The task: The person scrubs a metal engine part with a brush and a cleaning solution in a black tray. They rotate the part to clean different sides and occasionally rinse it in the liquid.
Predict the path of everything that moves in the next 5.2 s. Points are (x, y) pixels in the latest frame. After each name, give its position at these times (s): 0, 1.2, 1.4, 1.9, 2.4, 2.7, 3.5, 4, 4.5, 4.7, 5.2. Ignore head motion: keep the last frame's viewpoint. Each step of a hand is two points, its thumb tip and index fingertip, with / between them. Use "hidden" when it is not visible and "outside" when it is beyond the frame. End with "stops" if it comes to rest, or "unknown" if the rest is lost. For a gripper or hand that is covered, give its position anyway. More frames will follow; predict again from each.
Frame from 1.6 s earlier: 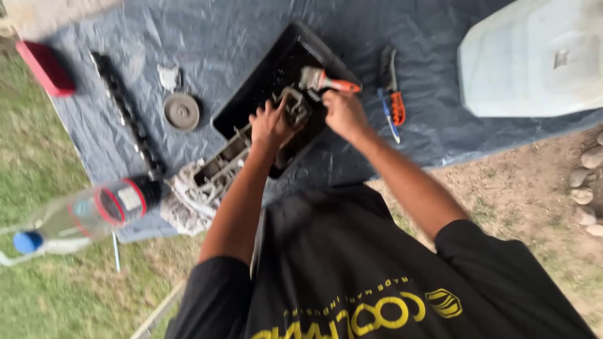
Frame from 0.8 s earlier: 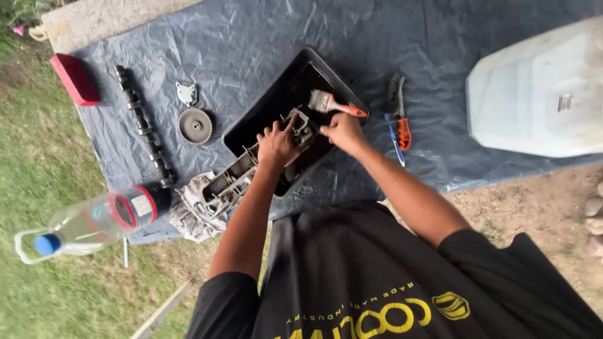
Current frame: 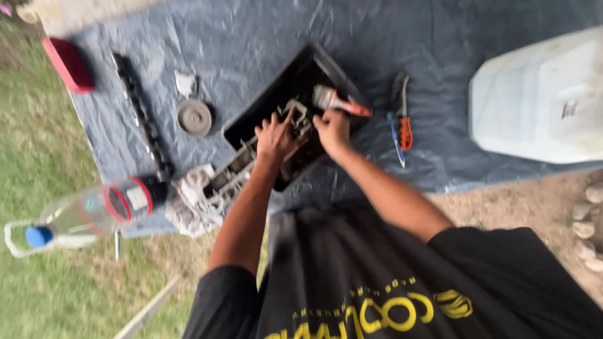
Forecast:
orange-handled paintbrush: (338, 103) (338, 103) (338, 103) (338, 103) (338, 103) (338, 103) (336, 102) (341, 99) (338, 100) (353, 103) (355, 107)
small dark scrubbing brush: (316, 115) (301, 110) (294, 118) (297, 111) (301, 115) (303, 113) (340, 120) (370, 126) stops
right hand: (315, 118)/(322, 125) (314, 110)/(323, 110) (310, 113)/(319, 116) (309, 104)/(318, 105) (311, 113)/(320, 117) (310, 113)/(321, 116) (338, 109)/(343, 104) (352, 116)/(366, 103) (346, 103)/(346, 108) (361, 104)/(361, 103) (344, 103)/(347, 108)

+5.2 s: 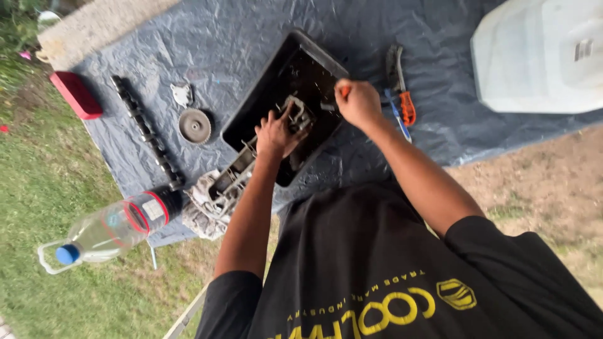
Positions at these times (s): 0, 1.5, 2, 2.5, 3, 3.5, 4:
orange-handled paintbrush: (344, 92) (335, 85) (328, 85) (346, 90) (342, 98) (340, 95) (336, 88)
right hand: (336, 90)/(340, 95) (323, 91)/(319, 81) (315, 89)/(310, 77) (335, 90)/(331, 79) (335, 95)/(332, 98) (334, 95)/(329, 95) (330, 88)/(327, 80)

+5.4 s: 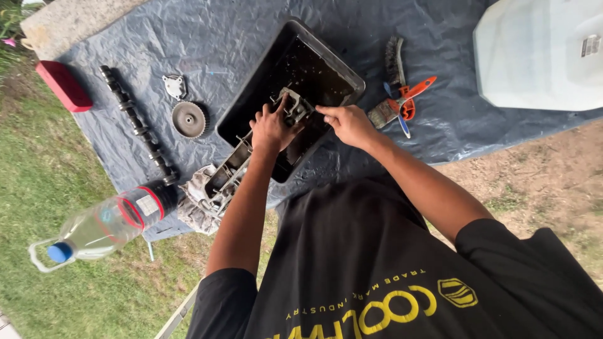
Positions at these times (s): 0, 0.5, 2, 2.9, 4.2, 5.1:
small dark scrubbing brush: (318, 110) (289, 95) (285, 126) (300, 109) (296, 118) (302, 126)
right hand: (327, 120)/(317, 112) (314, 115)/(314, 116) (318, 113)/(318, 114) (317, 103)/(319, 103) (319, 121)/(315, 113) (321, 114)/(322, 115)

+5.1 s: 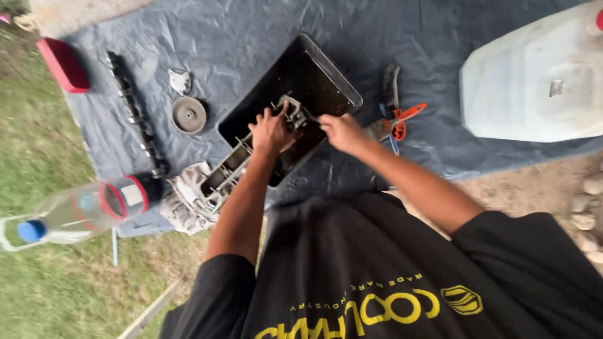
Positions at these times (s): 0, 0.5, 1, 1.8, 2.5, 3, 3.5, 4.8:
small dark scrubbing brush: (316, 120) (311, 112) (317, 122) (312, 120) (319, 124) (311, 113) (311, 111) (334, 127)
left hand: (301, 133)/(288, 102) (304, 132)/(288, 105) (305, 136)/(289, 107) (305, 140)/(291, 111) (305, 137)/(290, 108) (309, 132)/(293, 106) (303, 132)/(287, 103) (315, 132)/(289, 101)
right hand: (322, 126)/(322, 128) (318, 117)/(319, 120) (322, 128)/(319, 123) (314, 125)/(315, 126) (327, 130)/(324, 131) (316, 120)/(316, 121) (315, 118)/(315, 121) (341, 131)/(342, 130)

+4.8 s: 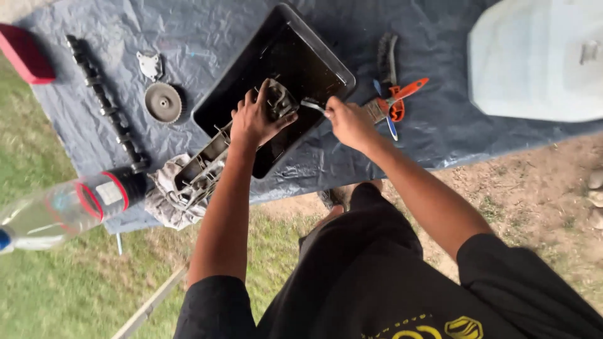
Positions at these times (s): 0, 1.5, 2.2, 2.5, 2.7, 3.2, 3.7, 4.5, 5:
small dark scrubbing brush: (320, 109) (286, 92) (290, 92) (307, 80) (301, 98) (281, 83) (277, 81) (290, 87) (303, 74)
left hand: (297, 117)/(267, 81) (286, 119)/(264, 78) (282, 110)/(254, 73) (283, 112)/(253, 69) (281, 108)/(253, 70) (282, 104)/(252, 73) (280, 109)/(250, 73) stops
right hand: (328, 113)/(329, 112) (291, 93)/(290, 108) (295, 94)/(305, 108) (313, 82)/(321, 87) (304, 98)/(314, 98) (288, 80)/(294, 98) (287, 81)/(296, 95) (295, 84)/(308, 99) (308, 71)/(309, 92)

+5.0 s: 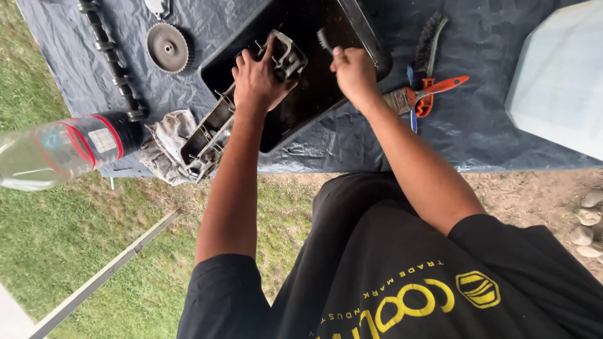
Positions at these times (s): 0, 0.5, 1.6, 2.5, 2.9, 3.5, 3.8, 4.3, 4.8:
small dark scrubbing brush: (330, 49) (353, 50) (326, 46) (309, 63) (309, 61) (307, 59) (297, 63) (298, 54) (294, 59)
right hand: (336, 47)/(332, 71) (389, 49)/(358, 80) (331, 65)/(335, 77) (315, 65)/(320, 86) (317, 62)/(327, 81) (314, 50)/(335, 71) (297, 52)/(320, 50) (300, 46)/(314, 40) (293, 55)/(311, 49)

